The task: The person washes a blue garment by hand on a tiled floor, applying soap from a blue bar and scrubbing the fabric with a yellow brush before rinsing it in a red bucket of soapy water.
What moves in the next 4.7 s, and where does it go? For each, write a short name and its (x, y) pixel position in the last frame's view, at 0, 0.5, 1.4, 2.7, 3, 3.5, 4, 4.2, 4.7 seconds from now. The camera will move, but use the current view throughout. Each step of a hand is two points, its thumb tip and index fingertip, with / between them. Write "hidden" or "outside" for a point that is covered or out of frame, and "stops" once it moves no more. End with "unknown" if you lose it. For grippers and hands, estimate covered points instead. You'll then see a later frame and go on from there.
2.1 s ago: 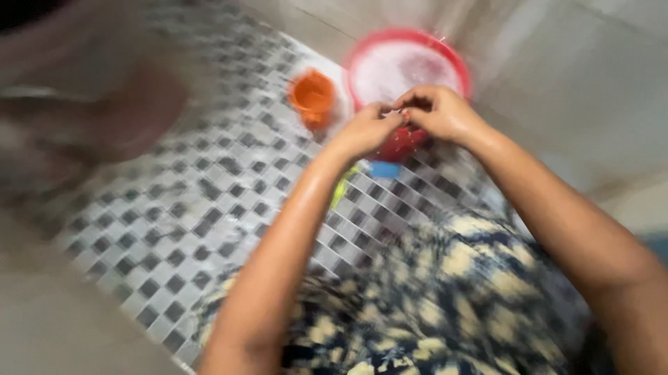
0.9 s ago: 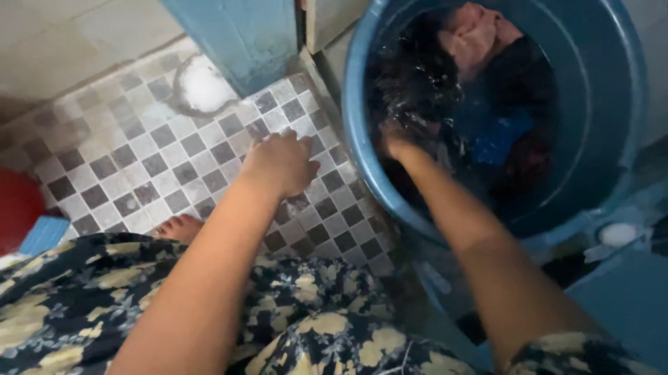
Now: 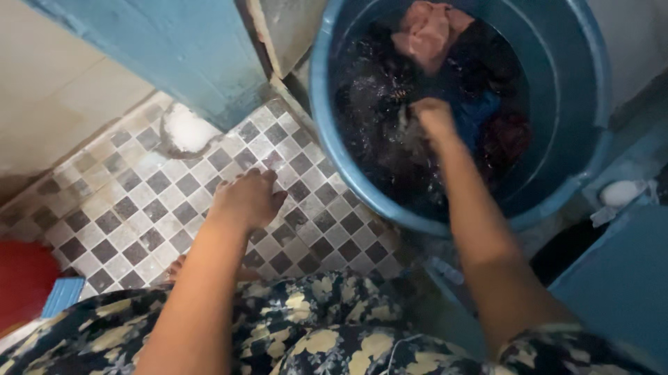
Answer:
dark blue garment: (476, 117) (476, 117) (358, 85) outside outside outside outside outside outside
left hand: (284, 196)/(270, 184) (286, 197)/(273, 183) (282, 200)/(270, 184) outside outside outside outside outside outside
right hand: (417, 112)/(410, 107) (395, 114)/(385, 104) (376, 66)/(373, 53) outside outside outside outside outside outside

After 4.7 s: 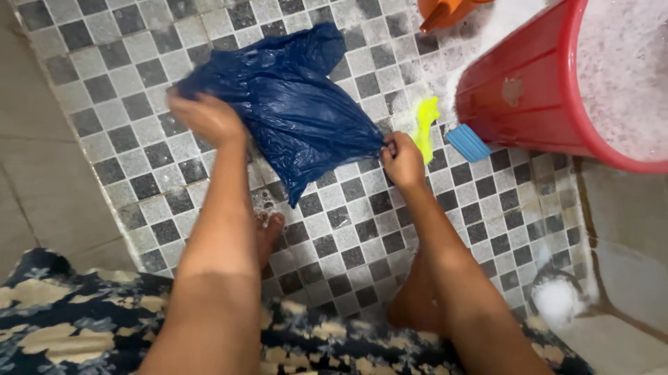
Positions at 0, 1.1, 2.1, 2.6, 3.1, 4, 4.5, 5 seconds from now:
dark blue garment: (287, 109) (300, 94) (333, 76) (369, 63) (287, 105) stops
light blue scrub brush: (468, 143) (468, 143) (468, 143) (468, 143) (468, 143) (456, 168) (297, 102) (297, 102)
left hand: (190, 99)/(180, 97) (305, 129)/(293, 105) (190, 140)/(176, 123) outside unknown
right hand: (385, 151)/(388, 142) (348, 96)/(341, 91) (497, 71)/(480, 63) (591, 79)/(586, 45) (358, 221)/(353, 188) (457, 170)/(463, 149) unknown

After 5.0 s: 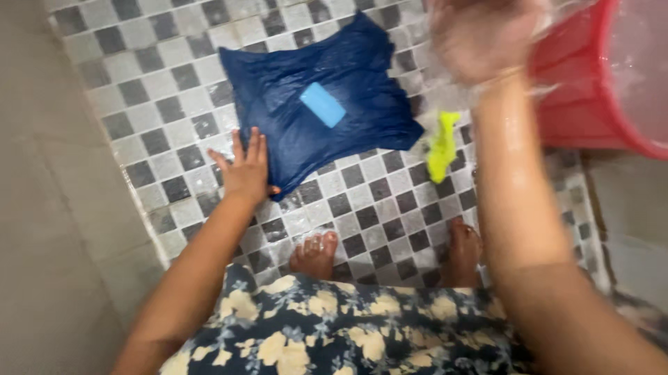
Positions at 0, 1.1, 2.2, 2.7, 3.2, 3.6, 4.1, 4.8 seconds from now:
dark blue garment: (318, 102) (318, 102) (318, 102) (318, 102) (318, 102) (318, 102) (345, 119) (341, 118)
light blue scrub brush: (323, 104) (352, 67) (301, 161) (300, 173) (352, 95) (322, 74) (312, 130) (281, 154)
left hand: (278, 195)/(261, 136) (276, 207)/(253, 146) (278, 212)/(256, 147) (276, 210)/(255, 148) (274, 210)/(253, 149) (271, 203)/(240, 141) (277, 195)/(237, 140) (275, 206)/(241, 144)
right hand: outside (342, 78)/(333, 69) (288, 173)/(293, 168) (279, 186)/(273, 182) (338, 102)/(328, 89) (319, 94)/(300, 83) (307, 143)/(294, 133) (289, 164)/(271, 163)

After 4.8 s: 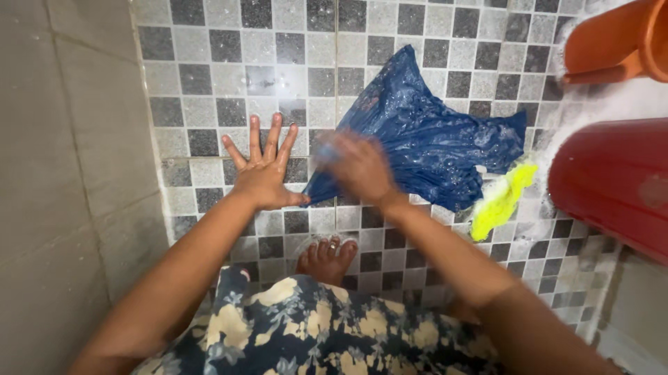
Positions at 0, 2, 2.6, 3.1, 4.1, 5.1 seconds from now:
dark blue garment: (417, 141) (437, 31) (416, 107) (416, 114) (405, 128) (413, 130)
light blue scrub brush: (332, 152) hidden (362, 173) (381, 182) (472, 182) (485, 206)
right hand: (337, 166)/(319, 159) (665, 33)/(666, 39) (363, 184)/(367, 165) (387, 190)/(388, 176) (465, 195)/(464, 171) (471, 203)/(484, 191)

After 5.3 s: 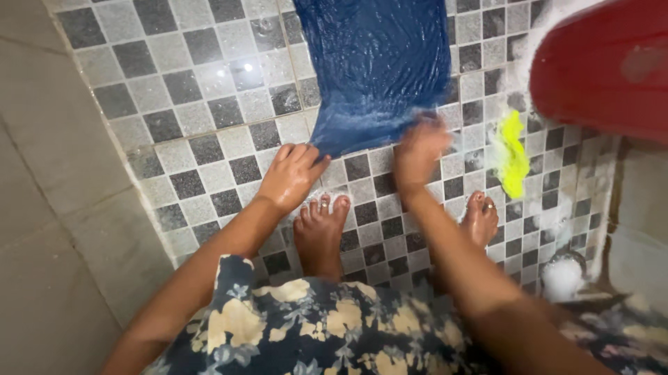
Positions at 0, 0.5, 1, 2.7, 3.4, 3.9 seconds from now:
dark blue garment: (376, 65) (351, 56) (348, 46) (366, 45) (358, 67) (356, 67)
light blue scrub brush: (425, 120) (462, 87) outside (373, 88) (294, 129) (296, 119)
left hand: (312, 173)/(326, 158) (292, 173)/(299, 160) (284, 170)/(293, 158) (342, 146)/(348, 127) (297, 172)/(291, 164) (302, 147)/(286, 72)
right hand: (408, 131)/(413, 114) (446, 96)/(460, 64) (380, 21)/(384, 6) (375, 102)/(364, 78) (305, 141)/(283, 130) (302, 129)/(291, 116)

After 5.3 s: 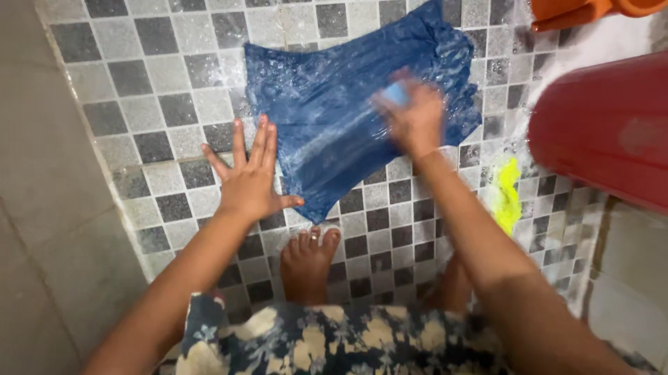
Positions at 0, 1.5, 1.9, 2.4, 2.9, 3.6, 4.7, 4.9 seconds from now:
dark blue garment: (355, 109) (355, 109) (354, 105) (384, 182) (430, 10) (406, 67) (433, 90) (433, 90)
light blue scrub brush: (397, 95) (318, 145) outside hidden hidden (633, 330) (633, 330) hidden
left hand: (301, 208)/(268, 125) (297, 216)/(271, 127) (296, 117)/(269, 80) (302, 154)/(295, 141) (319, 17)/(307, 3) (322, 181)/(327, 174) (332, 155)/(338, 127) (335, 154)/(332, 115)
right hand: (384, 112)/(373, 101) (324, 149)/(324, 138) (424, 19)/outside (465, 154)/(473, 145) unknown

